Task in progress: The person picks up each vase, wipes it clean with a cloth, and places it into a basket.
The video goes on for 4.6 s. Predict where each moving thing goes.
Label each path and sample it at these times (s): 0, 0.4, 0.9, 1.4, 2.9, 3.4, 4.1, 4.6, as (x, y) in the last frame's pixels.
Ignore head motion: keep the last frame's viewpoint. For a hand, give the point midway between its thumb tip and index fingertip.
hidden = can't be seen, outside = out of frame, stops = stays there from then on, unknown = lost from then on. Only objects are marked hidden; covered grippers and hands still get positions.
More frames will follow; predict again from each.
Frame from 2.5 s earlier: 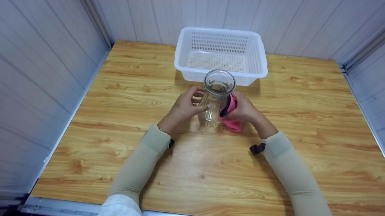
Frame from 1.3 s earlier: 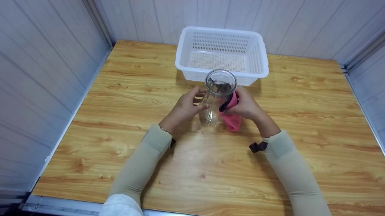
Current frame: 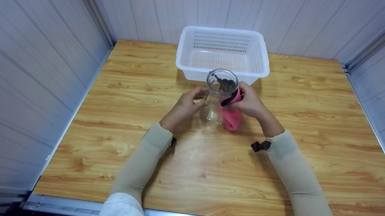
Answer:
pink cloth with black trim: (230, 107) (231, 108) (234, 114) stops
right hand: (225, 98) (225, 99) (225, 105) (227, 105) (224, 107) (225, 104) (224, 103) (225, 107)

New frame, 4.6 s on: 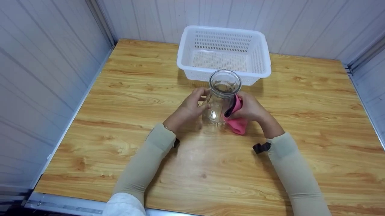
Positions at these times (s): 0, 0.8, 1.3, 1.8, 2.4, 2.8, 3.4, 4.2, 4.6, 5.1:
pink cloth with black trim: (235, 115) (237, 103) (237, 107) (237, 114) (236, 111) (235, 104) (236, 113) (244, 113) (246, 111) (246, 111)
left hand: (209, 98) (208, 97) (208, 98) (208, 99) (208, 98) (209, 97) (208, 97) (208, 98) (209, 98) (216, 103)
right hand: (226, 107) (230, 95) (229, 99) (228, 108) (226, 101) (227, 95) (225, 105) (237, 108) (243, 76) (237, 72)

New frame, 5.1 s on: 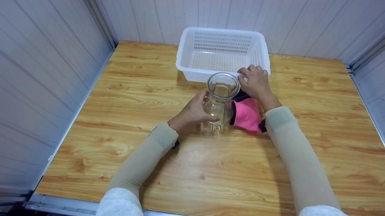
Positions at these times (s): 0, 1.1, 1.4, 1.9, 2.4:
clear glass vase: (218, 102) (219, 100) (215, 82) (210, 55) (215, 40)
left hand: (215, 104) (214, 100) (209, 86) (203, 58) (209, 43)

